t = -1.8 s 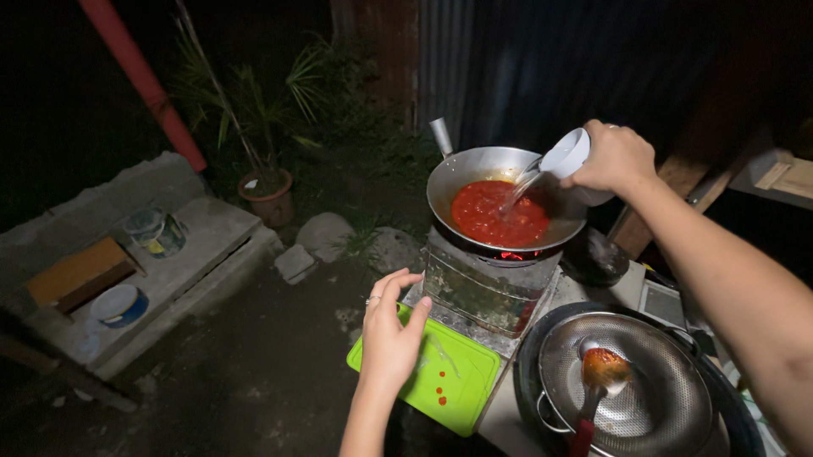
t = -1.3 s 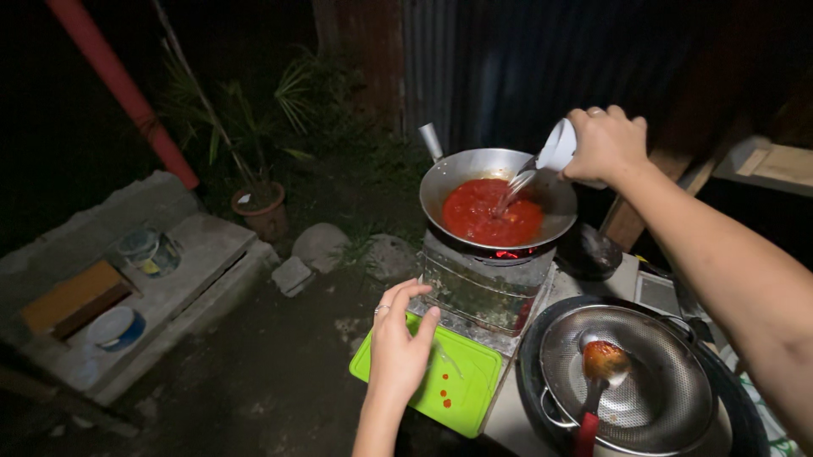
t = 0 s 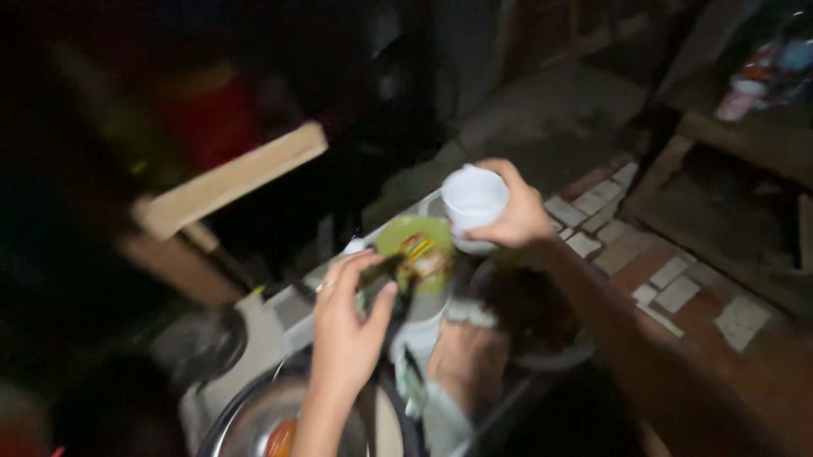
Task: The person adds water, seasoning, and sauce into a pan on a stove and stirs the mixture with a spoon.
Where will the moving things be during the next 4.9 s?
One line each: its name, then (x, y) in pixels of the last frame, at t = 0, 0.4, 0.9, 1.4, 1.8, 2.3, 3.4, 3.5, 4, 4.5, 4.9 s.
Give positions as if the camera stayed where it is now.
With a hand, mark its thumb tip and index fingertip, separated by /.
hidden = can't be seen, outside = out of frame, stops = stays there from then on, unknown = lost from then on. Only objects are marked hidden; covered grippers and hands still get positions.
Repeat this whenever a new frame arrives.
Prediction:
white plastic cup: (475, 208) (594, 178) (537, 150) (487, 170) (472, 192) (464, 201) stops
yellow plastic jar: hidden (507, 215) (493, 233) (487, 245) (487, 245) (493, 251) (602, 218) (600, 214) (583, 232) (567, 230) (530, 225)
yellow jar lid: hidden (509, 198) (495, 218) (488, 230) (488, 230) (494, 245) (614, 198) (611, 189) (597, 211) (565, 207) (539, 200)
left hand: (389, 286)/(375, 260) (472, 176)/(466, 166) (502, 240)/(479, 198) (492, 235)/(479, 217) (472, 211)/(460, 199) (469, 254)/(506, 229) (618, 223)/(620, 178) (636, 211)/(611, 165) (589, 237)/(620, 180) (606, 188)/(534, 169) (546, 230)/(547, 178)
right hand: (466, 231)/(481, 167) (574, 211)/(602, 160) (517, 185)/(543, 149) (475, 208)/(482, 170) (462, 214)/(462, 197) (550, 234)/(546, 218) (560, 247)/(600, 200) (560, 230)/(605, 198) (547, 240)/(589, 202) (537, 241)/(592, 201) (499, 243)/(546, 196)

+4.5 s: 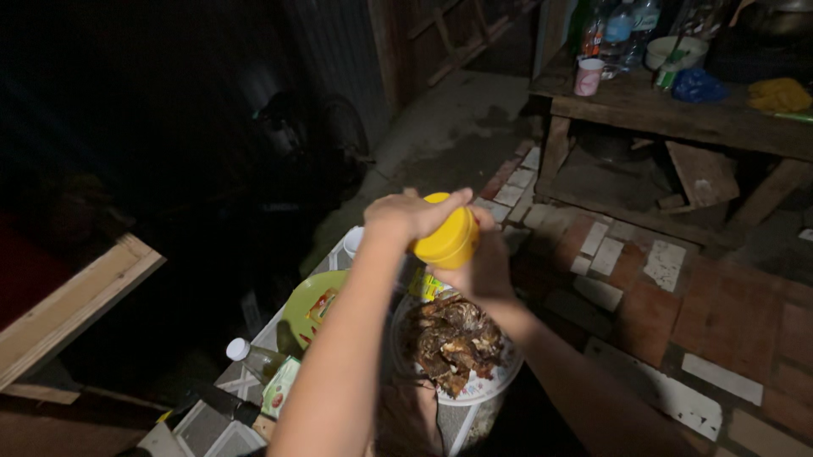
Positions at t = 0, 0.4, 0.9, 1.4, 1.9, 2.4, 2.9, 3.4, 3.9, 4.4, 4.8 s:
yellow plastic jar: (448, 249) (412, 256) (279, 322) outside hidden outside outside outside outside outside outside
yellow jar lid: (443, 226) (409, 230) (262, 299) outside hidden hidden hidden hidden hidden hidden hidden
left hand: (468, 198)/(407, 196) (422, 260)/(412, 205) (255, 264)/(224, 313) outside unknown
right hand: (430, 267)/(464, 213) (393, 282)/(421, 221) (263, 355)/(279, 276) outside/(70, 434) unknown

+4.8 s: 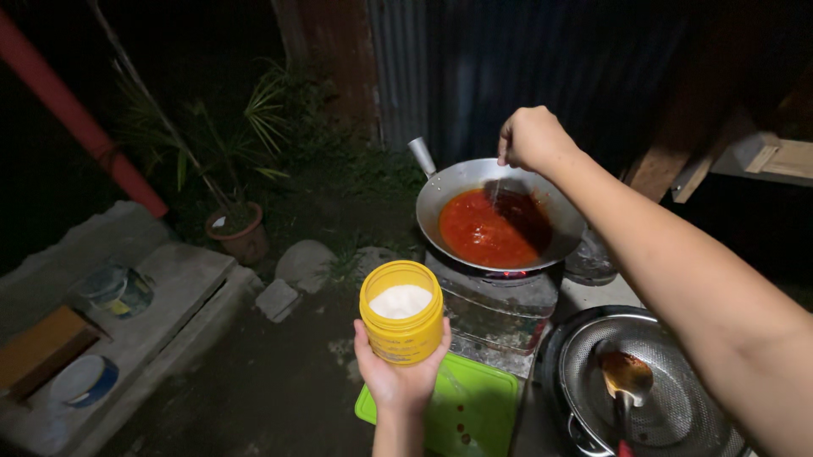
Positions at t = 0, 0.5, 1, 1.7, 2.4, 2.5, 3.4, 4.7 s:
yellow plastic jar: (401, 314) (442, 305) outside outside outside outside outside outside
yellow seasoning sachet: outside outside outside outside outside outside outside (486, 151)
left hand: (356, 320)/(393, 293) (392, 306)/(431, 284) (739, 288)/(771, 284) outside outside outside outside (468, 171)/(468, 144)
right hand: (510, 158)/(505, 160) (537, 155)/(535, 127) (802, 374)/outside outside outside outside outside (496, 149)/(495, 142)

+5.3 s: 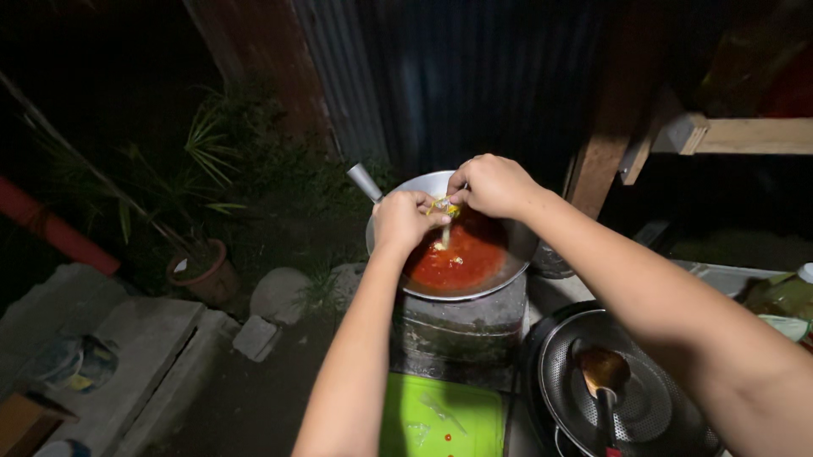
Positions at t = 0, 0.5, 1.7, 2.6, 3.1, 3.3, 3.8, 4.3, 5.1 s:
yellow seasoning sachet: (442, 207) (447, 212) (443, 213) (539, 175) outside (797, 329) outside outside outside
red-handled cooking spoon: (605, 401) (605, 401) (605, 401) (605, 401) (605, 401) (605, 401) (605, 401) (605, 401) (736, 289)
left hand: (448, 222)/(431, 208) (447, 214)/(436, 208) (447, 213)/(436, 201) (565, 182)/(547, 168) outside outside/(781, 311) outside (694, 289)/(651, 222) (399, 296)/(398, 281)
right hand: (455, 203)/(455, 196) (456, 203)/(456, 196) (455, 207)/(453, 195) (572, 220)/(574, 219) outside outside outside (666, 392)/(667, 362) (775, 352)/(754, 344)

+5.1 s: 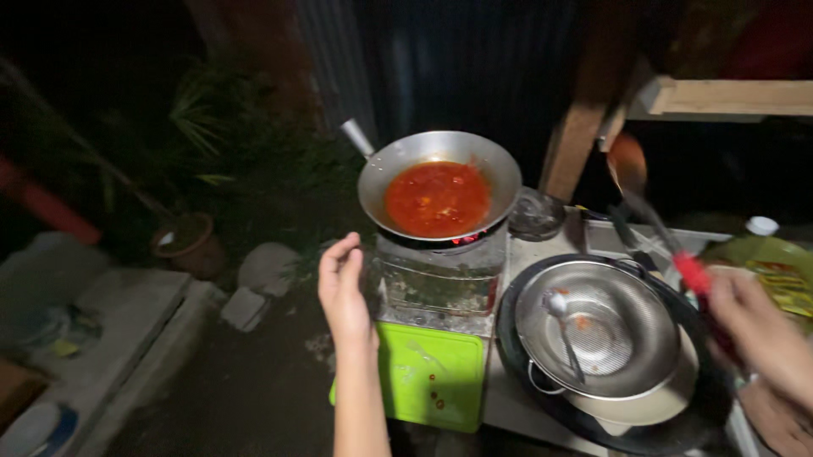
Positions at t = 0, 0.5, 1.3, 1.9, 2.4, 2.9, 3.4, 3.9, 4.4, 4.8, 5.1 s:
red-handled cooking spoon: (666, 236) (478, 179) (457, 185) (487, 185) (455, 185) (458, 197) (454, 195) (458, 156) (465, 205) (452, 174) (461, 156)
left hand: (354, 251)/(353, 237) (360, 296)/(358, 282) (353, 317)/(350, 304) (365, 298)/(358, 279) (363, 299)/(358, 284) (358, 299)/(353, 283) (358, 297)/(354, 282) (375, 288)/(373, 274) (377, 285)/(374, 269) stops
right hand: (696, 289)/(682, 286) (496, 185)/(506, 179) (481, 177)/(499, 172) (500, 176)/(517, 175) (481, 183)/(493, 178) (482, 185)/(498, 181) (479, 185)/(494, 191) (492, 161)/(493, 149) (485, 194)/(488, 195) (487, 170)/(488, 165) (492, 163)/(494, 152)

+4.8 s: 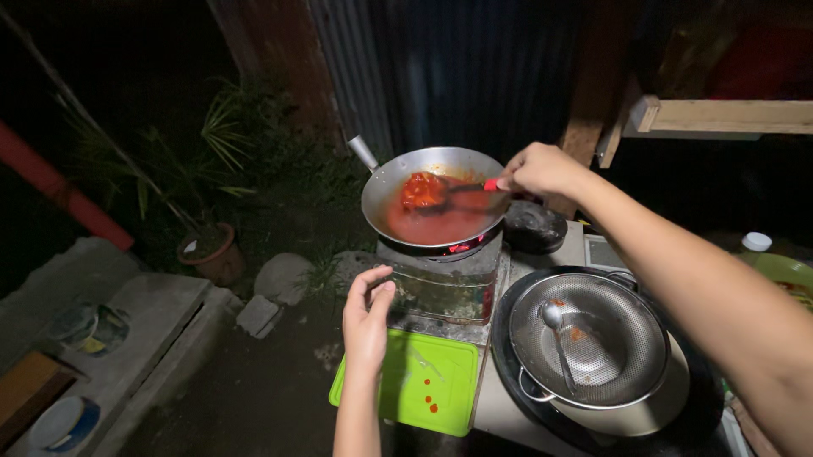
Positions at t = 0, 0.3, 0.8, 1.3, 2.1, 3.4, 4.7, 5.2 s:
red-handled cooking spoon: (467, 188) (476, 172) (485, 222) (482, 177) (498, 209) (508, 211) (479, 182) (501, 215)
left hand: (391, 286)/(389, 273) (392, 285)/(390, 272) (389, 284)/(387, 270) (389, 284)/(387, 271) (394, 283)/(391, 270) (398, 279)/(396, 267) (400, 282)/(398, 270) (399, 280)/(388, 256)
right hand: (502, 185)/(503, 181) (506, 180)/(509, 169) (507, 212)/(515, 217) (521, 183)/(518, 170) (545, 207)/(518, 203) (556, 224)/(537, 203) (520, 189)/(518, 180) (519, 210)/(523, 209)

